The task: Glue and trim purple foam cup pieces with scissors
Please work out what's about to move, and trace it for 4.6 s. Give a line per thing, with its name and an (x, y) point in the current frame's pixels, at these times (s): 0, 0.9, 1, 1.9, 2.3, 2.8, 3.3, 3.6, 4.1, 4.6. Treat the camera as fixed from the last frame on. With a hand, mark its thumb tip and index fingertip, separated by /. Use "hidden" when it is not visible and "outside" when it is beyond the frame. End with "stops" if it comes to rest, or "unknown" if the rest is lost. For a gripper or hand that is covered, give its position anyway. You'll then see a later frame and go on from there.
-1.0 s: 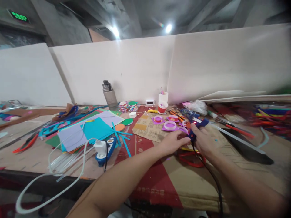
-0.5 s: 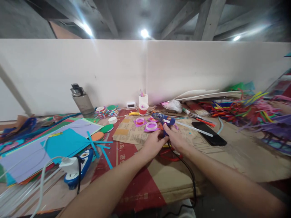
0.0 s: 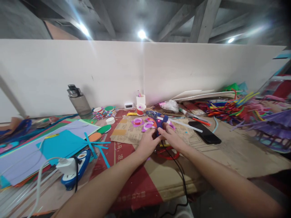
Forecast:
blue hot glue gun: (160, 124) (159, 123) (159, 123) (165, 126) (166, 128) (191, 120) (186, 122) (187, 120) (188, 126) (188, 126)
black smartphone: (205, 133) (201, 129) (200, 129) (226, 138) stops
left hand: (163, 135)/(160, 137) (164, 135)/(160, 137) (164, 135)/(160, 138) (171, 140)/(167, 140) (171, 143)/(168, 142) (163, 138)/(166, 137) (160, 138)/(163, 139) (159, 137)/(162, 138) (159, 136)/(161, 138) (158, 134)/(160, 136)
right hand: (158, 128)/(156, 124) (197, 133)/(205, 127) (197, 133)/(206, 128) (198, 137)/(195, 133) (166, 136)/(164, 135) (191, 122)/(190, 128) (184, 127)/(185, 122) (186, 130)/(187, 125) (181, 117)/(183, 116) (176, 116)/(177, 112)

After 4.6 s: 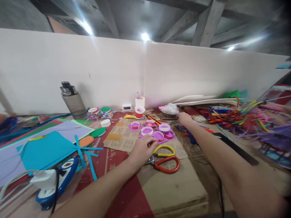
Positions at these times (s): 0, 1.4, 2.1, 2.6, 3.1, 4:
scissors with red and yellow handles: (161, 159) (161, 159) (161, 159) (158, 163) (158, 161) (161, 135)
left hand: (156, 142)/(159, 145) (137, 130)/(141, 131) (133, 135)/(135, 137) (133, 135)/(135, 137) (130, 132)/(133, 132) (130, 125)/(131, 129)
right hand: (176, 121)/(177, 118) (156, 132)/(154, 133) (154, 141)/(153, 144) (158, 159)/(155, 151) (163, 168)/(153, 156) (158, 141)/(152, 127)

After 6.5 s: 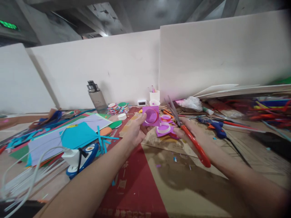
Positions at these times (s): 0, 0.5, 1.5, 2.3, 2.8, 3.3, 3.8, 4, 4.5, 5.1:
scissors with red and yellow handles: (188, 129) (182, 135) stops
purple foam cup piece: (151, 116) (156, 117) (157, 120) (157, 120) (158, 120) stops
left hand: (147, 113)/(152, 115) (150, 115)/(152, 113) (151, 116)/(152, 112) (153, 116)/(153, 112) (154, 117)/(155, 113) (154, 116)/(154, 113) (156, 118)/(157, 117) (158, 118)/(160, 116) (155, 117)/(158, 116) (155, 116)/(156, 115)

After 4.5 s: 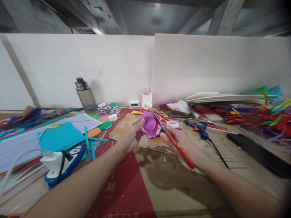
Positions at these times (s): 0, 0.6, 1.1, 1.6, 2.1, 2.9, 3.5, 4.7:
left hand: (147, 119)/(150, 118) (146, 118)/(148, 118) (152, 124)/(151, 117) stops
right hand: (158, 135)/(162, 139) (158, 135)/(161, 138) (157, 134)/(157, 132) (158, 132)/(157, 130) (158, 133)/(157, 128) (158, 133)/(157, 128) (158, 133)/(157, 129) (158, 134)/(166, 138)

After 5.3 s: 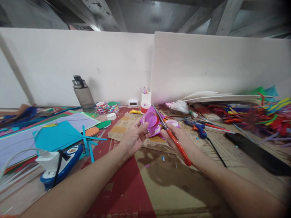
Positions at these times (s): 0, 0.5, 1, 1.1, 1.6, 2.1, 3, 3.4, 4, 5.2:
left hand: (151, 121)/(150, 118) (149, 120)/(147, 116) (146, 118)/(147, 115) (145, 119)/(147, 117) (147, 121)/(146, 116) (146, 121)/(145, 115) (149, 122)/(149, 118) (148, 120)/(148, 117) stops
right hand: (157, 133)/(165, 136) (157, 134)/(164, 137) (156, 135)/(163, 138) (156, 134)/(164, 138) (156, 134)/(158, 135) (155, 135)/(155, 134) (158, 133)/(157, 136) (157, 134)/(159, 137) (156, 134)/(161, 137) (155, 134)/(156, 135)

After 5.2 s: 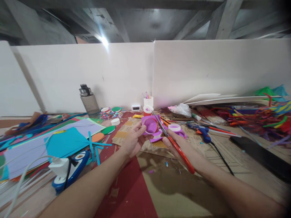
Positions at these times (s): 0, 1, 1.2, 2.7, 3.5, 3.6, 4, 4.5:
left hand: (149, 126)/(151, 120) (148, 125)/(150, 119) (148, 125)/(150, 119) (152, 128)/(151, 121) (148, 124)/(148, 119) (144, 122)/(146, 123) (147, 123)/(145, 123) (151, 127)/(149, 125)

